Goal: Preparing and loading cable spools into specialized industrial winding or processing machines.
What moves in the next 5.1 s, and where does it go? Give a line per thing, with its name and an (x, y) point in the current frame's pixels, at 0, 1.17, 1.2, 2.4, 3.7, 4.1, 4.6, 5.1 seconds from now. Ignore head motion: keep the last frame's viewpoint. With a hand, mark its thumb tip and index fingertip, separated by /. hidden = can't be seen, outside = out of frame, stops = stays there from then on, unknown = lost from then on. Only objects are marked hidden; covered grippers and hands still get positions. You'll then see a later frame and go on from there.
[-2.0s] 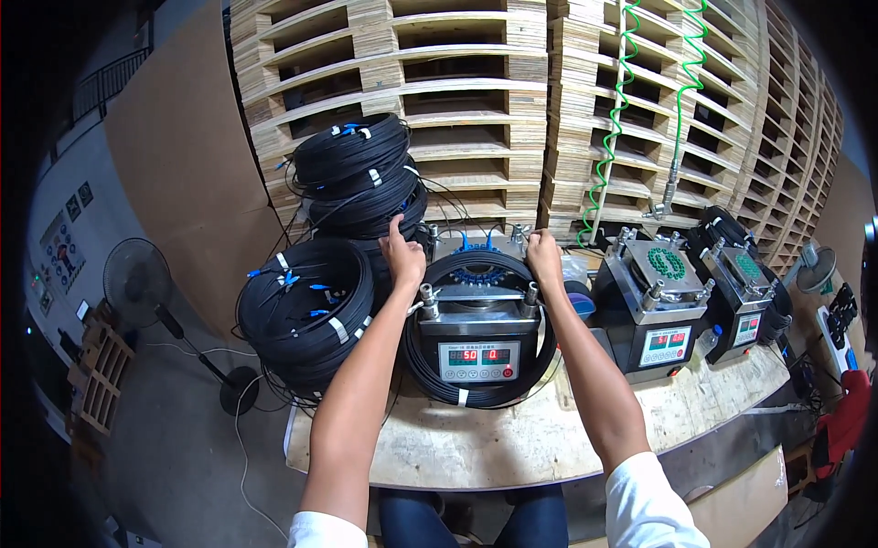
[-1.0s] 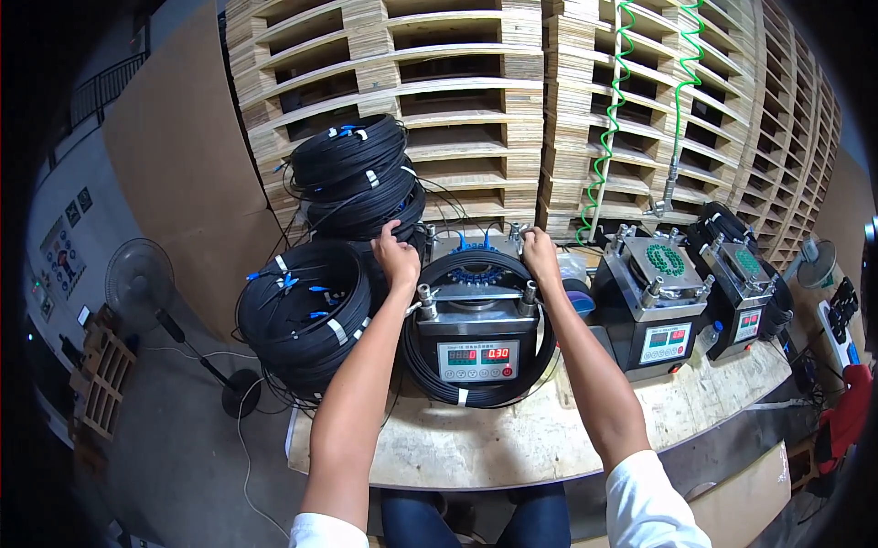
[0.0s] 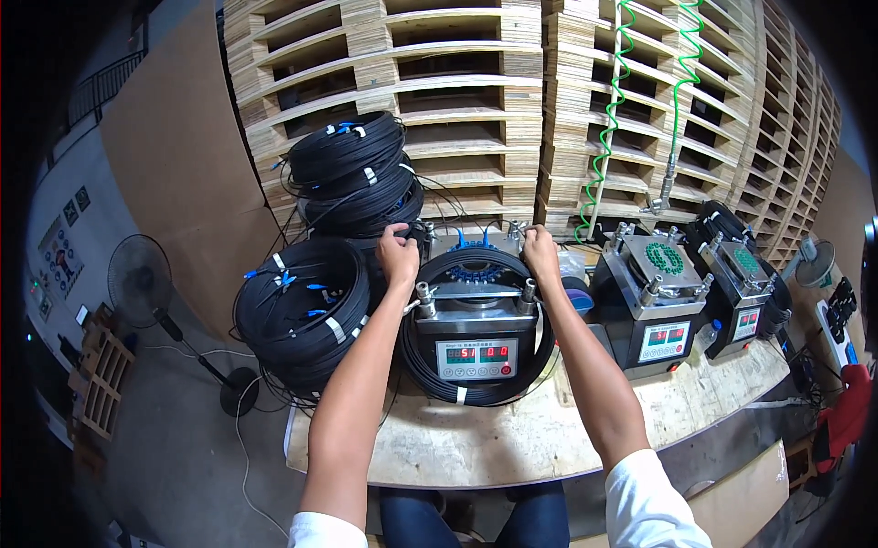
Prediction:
left hand: (415, 241)/(407, 225) (423, 218)/(420, 226) (425, 218)/(422, 226) (434, 226)/(435, 236) (429, 205)/(447, 223) (424, 292)/(419, 289) (435, 308)/(431, 310) (466, 299)/(427, 264)
right hand: (532, 227)/(531, 229) (531, 215)/(527, 218) (528, 216)/(527, 221) (548, 211)/(538, 216) (537, 231)/(537, 239) (540, 224)/(539, 235) (540, 226)/(539, 238) (564, 257)/(573, 258)

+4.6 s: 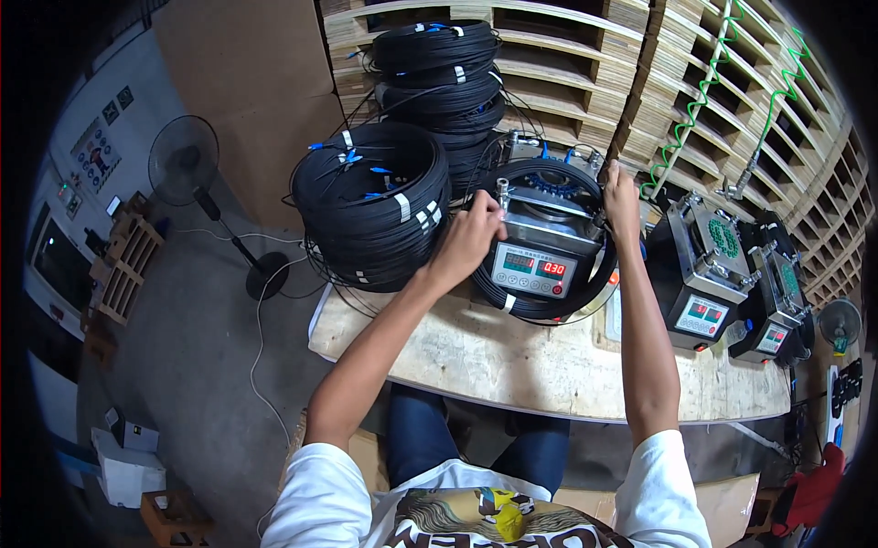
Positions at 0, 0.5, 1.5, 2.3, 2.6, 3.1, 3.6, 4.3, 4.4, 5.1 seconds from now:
left hand: (506, 207)/(500, 209) (537, 206)/(506, 163) (533, 209)/(502, 170) (536, 212)/(504, 174) (535, 214)/(503, 175) (533, 212)/(501, 174) (543, 146)/(525, 144) (537, 159)/(535, 153) (541, 158)/(537, 153) (532, 99)/(537, 120)
right hand: (619, 161)/(612, 173) (636, 195)/(643, 200) (590, 234)/(599, 239) (574, 152)/(585, 143) (561, 171)/(575, 171) (559, 173)/(565, 168) (566, 162)/(573, 165) (572, 162)/(574, 157) (574, 163)/(575, 159) (580, 147)/(590, 152)

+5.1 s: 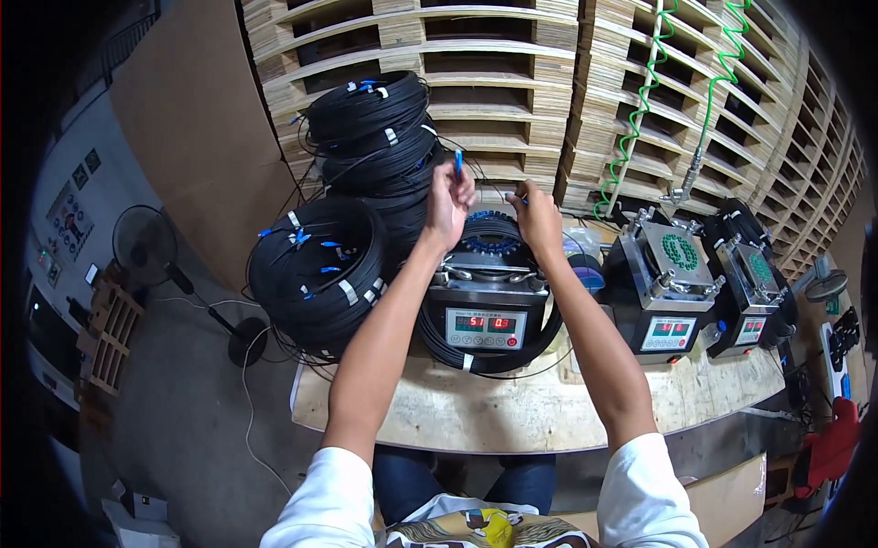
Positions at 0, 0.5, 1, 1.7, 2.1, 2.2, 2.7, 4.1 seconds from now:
black cable coil with blue connectors: (488, 295) (483, 293) (481, 289) (485, 290) (483, 291) (486, 293) (488, 295) (481, 272)
left hand: (455, 160)/(463, 181) (473, 173)/(465, 205) (478, 176)/(472, 204) (473, 177)/(466, 206) (469, 170)/(492, 172) (475, 174)/(488, 162) (463, 195)/(461, 180) (459, 208)/(463, 184)
right hand: (515, 195)/(526, 197) (517, 199)/(529, 193) (527, 184)/(524, 175) (543, 184)/(533, 200) (541, 186)/(525, 187) (537, 186)/(525, 178) (550, 180)/(544, 170) (534, 213)/(541, 205)

